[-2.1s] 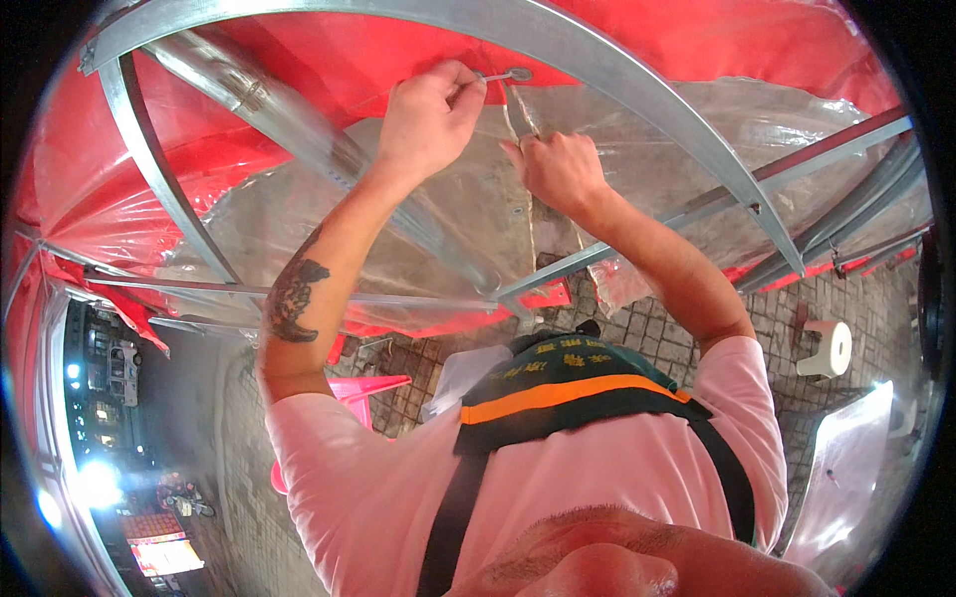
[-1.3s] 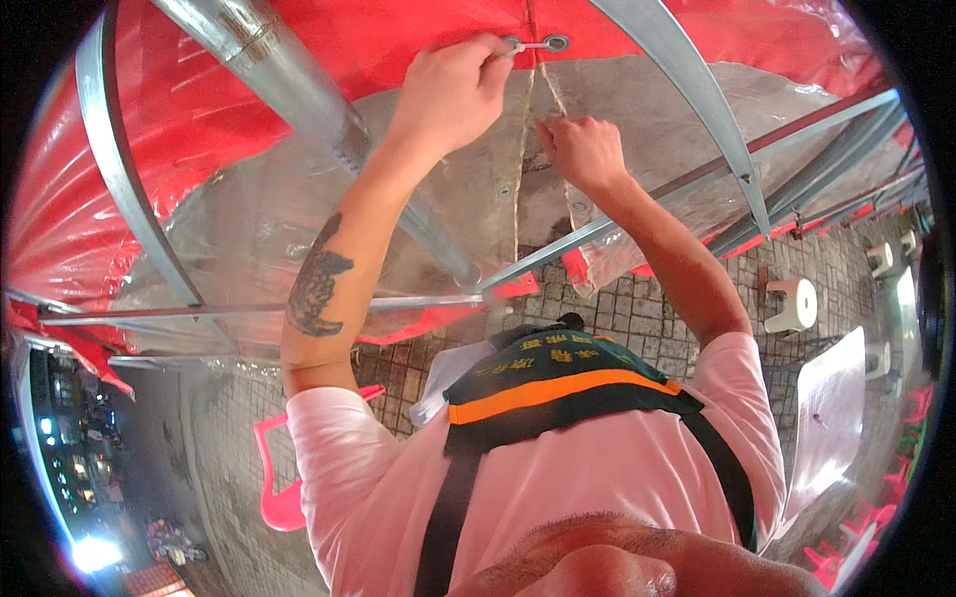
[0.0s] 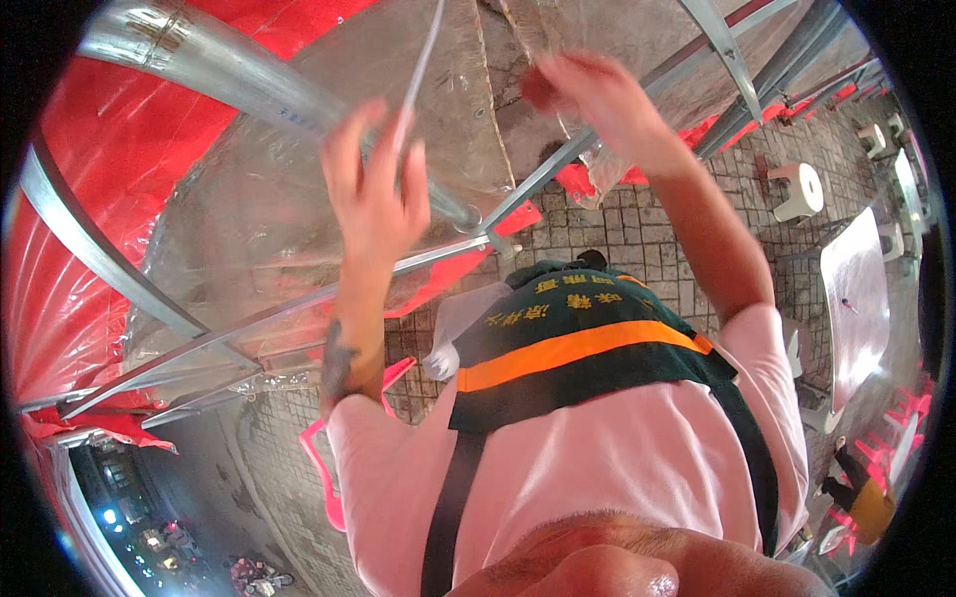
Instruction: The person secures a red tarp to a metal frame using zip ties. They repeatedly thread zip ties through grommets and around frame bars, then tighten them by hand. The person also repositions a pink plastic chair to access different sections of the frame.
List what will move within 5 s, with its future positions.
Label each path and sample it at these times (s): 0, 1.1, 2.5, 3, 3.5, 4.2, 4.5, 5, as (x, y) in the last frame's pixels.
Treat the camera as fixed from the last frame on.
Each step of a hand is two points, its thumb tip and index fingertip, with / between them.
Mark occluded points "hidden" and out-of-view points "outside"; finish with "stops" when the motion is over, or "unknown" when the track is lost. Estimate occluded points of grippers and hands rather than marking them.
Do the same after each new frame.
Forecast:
white zip tie: (424, 57) hidden (409, 14) stops
left hand: (420, 149)/(417, 118) (570, 463)/(577, 452) (500, 457)/(487, 449) (490, 496)/(492, 492) (514, 469)/(514, 460) (523, 475)/(528, 462) (520, 481)/(528, 470) (525, 481)/(521, 472)
right hand: (553, 67)/(536, 76) (670, 334)/(665, 331) (613, 395)/(610, 386) (602, 401)/(596, 389) (526, 455)/(509, 450) (517, 441)/(493, 436) (530, 451)/(498, 443) (558, 462)/(520, 458)

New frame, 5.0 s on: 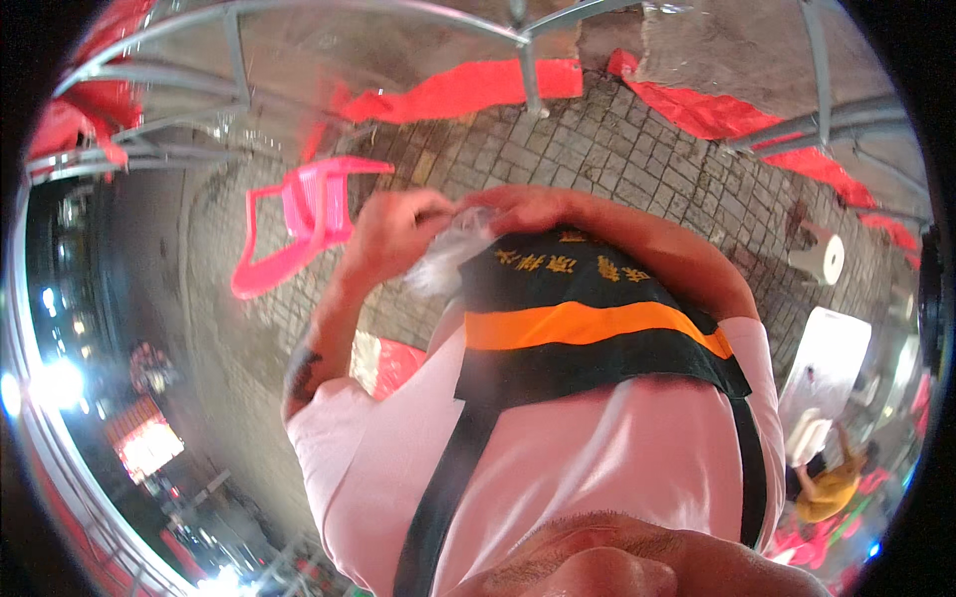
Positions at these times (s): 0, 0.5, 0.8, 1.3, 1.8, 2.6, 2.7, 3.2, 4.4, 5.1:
white zip tie: hidden (424, 206) (381, 185) (579, 114) (581, 38) (685, 10) (680, 4) (634, 40) hidden outside
red and clear tarp panel: (306, 52) (306, 52) (306, 52) (306, 52) (306, 52) (306, 52) (306, 52) (306, 52) (306, 52) outside
red and clear tarp panel: (739, 52) (739, 52) (739, 52) (739, 52) (739, 52) (739, 52) (739, 52) outside outside (750, 11)
left hand: (444, 222)/(446, 212) (370, 187)/(364, 181) (262, 189)/(251, 185) (441, 102)/(437, 102) (528, 21)/(522, 17) outside outside outside outside outside
right hand: (490, 238)/(450, 217) (485, 252)/(470, 239) (496, 248)/(480, 233) (607, 92)/(570, 51) (677, 56)/(664, 43) (689, 1)/outside outside outside/(640, 8) outside outside

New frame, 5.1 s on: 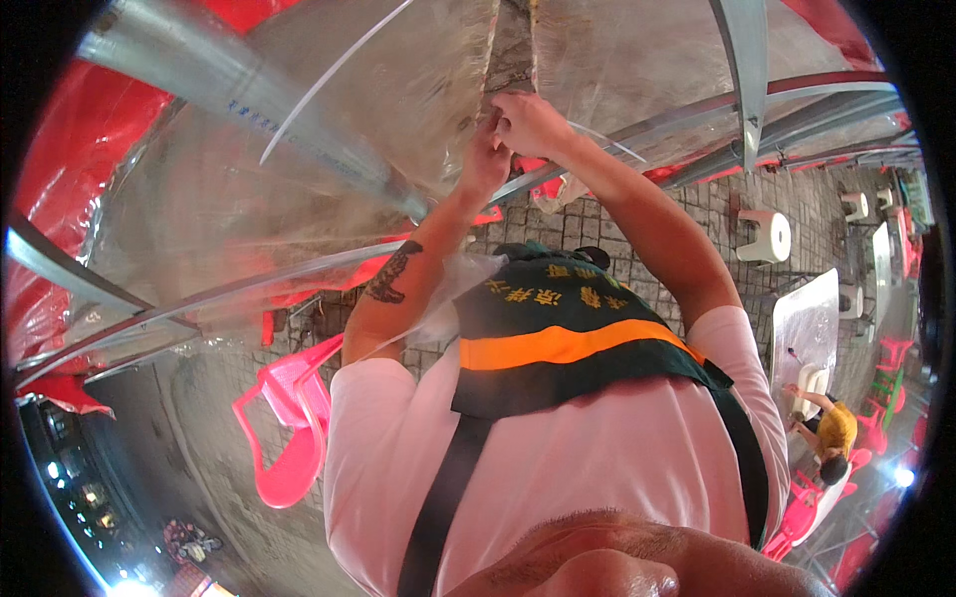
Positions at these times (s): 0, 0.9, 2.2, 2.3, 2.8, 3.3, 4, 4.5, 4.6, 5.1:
white zip tie: (586, 131) (479, 119) hidden hidden hidden hidden (509, 72) (482, 103) (493, 101) (489, 98)
red and clear tarp panel: (269, 194) (256, 204) (280, 172) (262, 171) (251, 168) (235, 212) (254, 190) (291, 122) (288, 111) (300, 89)
red and clear tarp panel: (650, 67) (640, 67) (650, 73) (637, 55) (657, 59) (667, 68) (666, 82) (649, 100) stops
left hand: (514, 135)/(513, 110) (457, 142)/(455, 134) (482, 130)/(470, 128) (482, 128)/(471, 129) (498, 118)/(487, 113) (503, 106)/(508, 106) (482, 121)/(485, 122) (449, 120)/(454, 120) (446, 119)/(453, 118) (455, 125)/(464, 124)
right hand: (505, 125)/(494, 105) (499, 124)/(483, 114) (507, 113)/(491, 108) (508, 117)/(493, 111) (510, 107)/(499, 100) (525, 110)/(515, 96) (558, 126)/(557, 117) (477, 158)/(474, 153) (478, 153)/(477, 151) (479, 142)/(477, 138)

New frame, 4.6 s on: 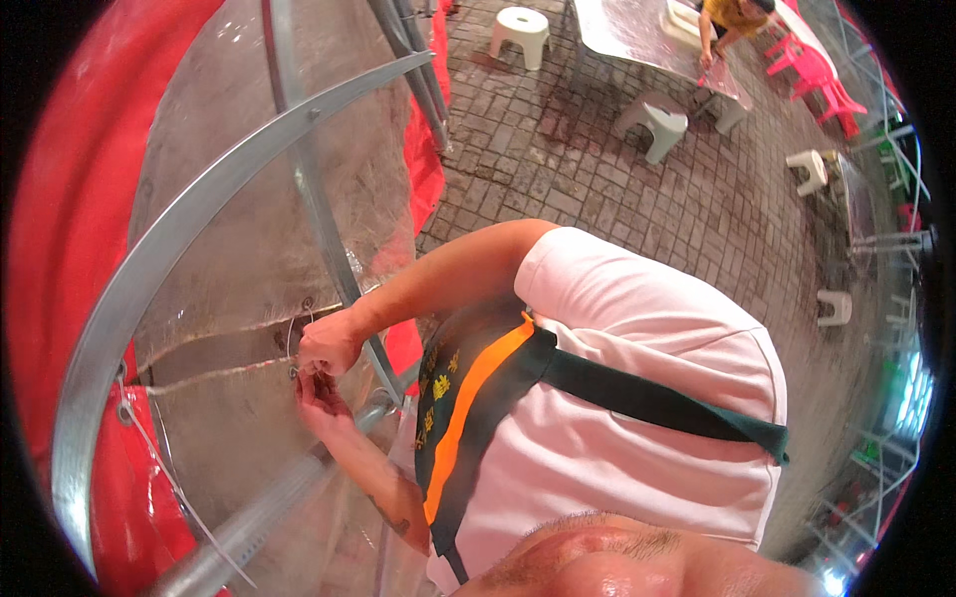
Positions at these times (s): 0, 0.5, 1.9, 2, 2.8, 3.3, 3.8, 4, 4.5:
red and clear tarp panel: (261, 478) (249, 465) (298, 533) (298, 533) (286, 546) stops
left hand: (298, 375)/(300, 367) (304, 371)/(306, 361) (328, 364)/(331, 359) (327, 364)/(330, 359) (343, 364)/(341, 371) (347, 359)/(340, 365) (348, 398)/(346, 406) (321, 389)/(324, 390) (294, 371)/(283, 364)
right hand: (326, 373)/(325, 370) (320, 362)/(318, 361) (337, 352)/(330, 350) (336, 354)/(328, 350) (338, 342)/(331, 332) (326, 342)/(333, 348) (303, 324)/(310, 332) (303, 324)/(310, 333) (310, 334)/(313, 342)

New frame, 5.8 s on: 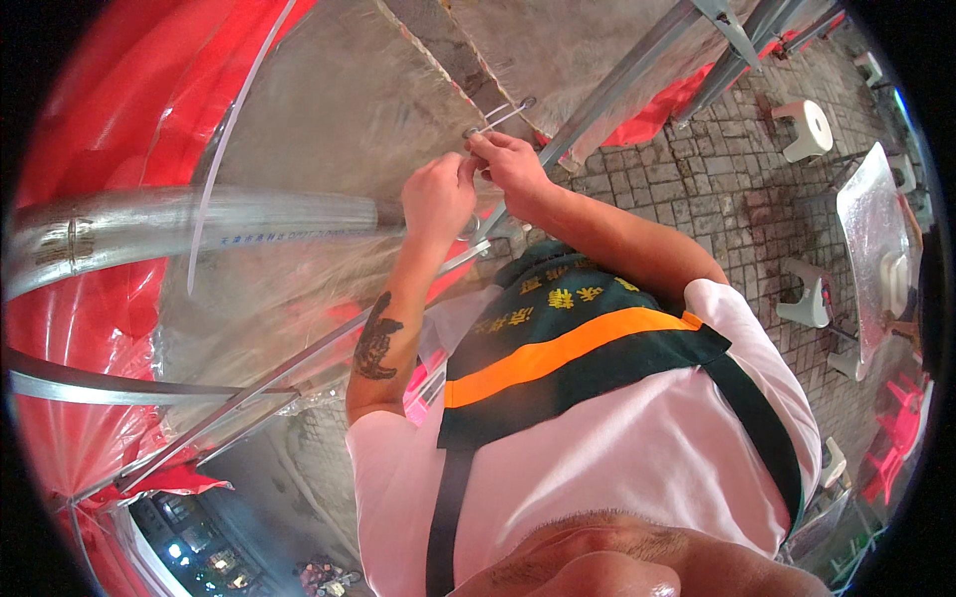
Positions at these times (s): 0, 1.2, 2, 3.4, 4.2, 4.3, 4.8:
white zip tie: (499, 116) (476, 121) (496, 152) stops
red and clear tarp panel: (583, 45) (583, 45) (626, 9) (662, 107) stops
left hand: (471, 163)/(465, 170) (462, 188)/(450, 199) (437, 147)/(436, 107) (436, 77)/(409, 65) (510, 414)/(521, 402) (516, 432)/(523, 415) (512, 479)/(508, 465)
right hand: (473, 135)/(469, 153) (481, 88)/(474, 104) (560, 132)/(554, 132) (687, 223)/(680, 219) (650, 246)/(645, 242) (643, 262)/(637, 258) (617, 321)/(614, 318)

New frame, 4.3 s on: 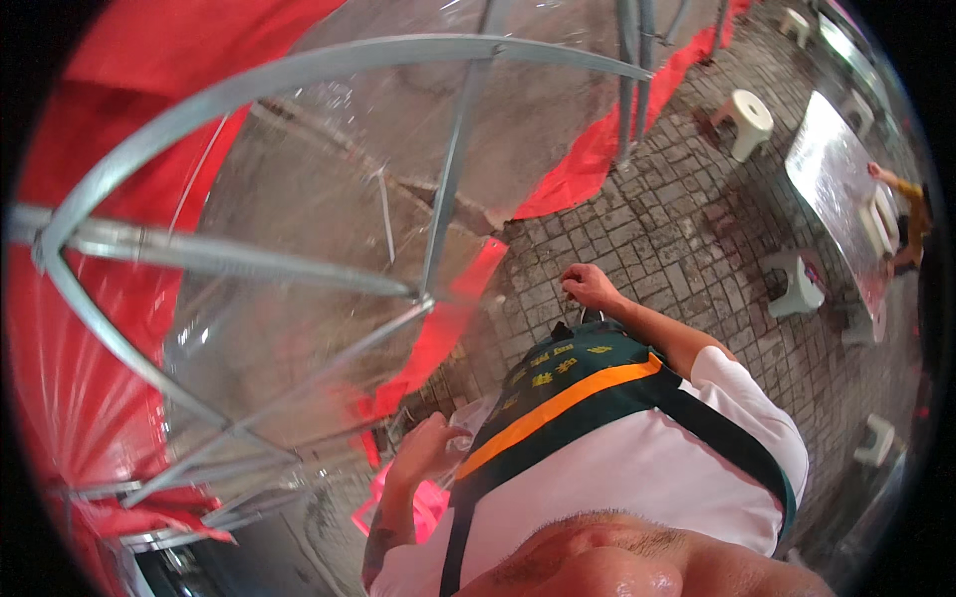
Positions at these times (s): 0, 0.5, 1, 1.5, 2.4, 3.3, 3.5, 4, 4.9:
white zip tie: hidden hidden hidden hidden (435, 522) (521, 336) (569, 264) (509, 201) (461, 206)
red and clear tarp panel: (276, 306) (276, 306) (276, 306) (276, 306) (276, 306) (276, 306) (276, 306) (302, 315) (311, 302)
red and clear tarp panel: (456, 97) (456, 97) (456, 97) (456, 97) (456, 97) (456, 97) (456, 97) (499, 134) (510, 138)
left hand: (459, 452)/(465, 437) (470, 507)/(467, 494) (483, 519)/(484, 501) (487, 524)/(483, 520) (414, 541)/(416, 542) (454, 421)/(461, 417) (467, 390)/(470, 391) (470, 228)/(458, 233) (448, 209)/(439, 208)
right hand: (565, 285)/(562, 284) (554, 345)/(553, 344) (544, 360)/(543, 356) (486, 496)/(473, 487) (488, 507)/(484, 501) (495, 293)/(490, 308) (526, 249)/(531, 254) (483, 216)/(478, 205) (462, 208)/(454, 201)

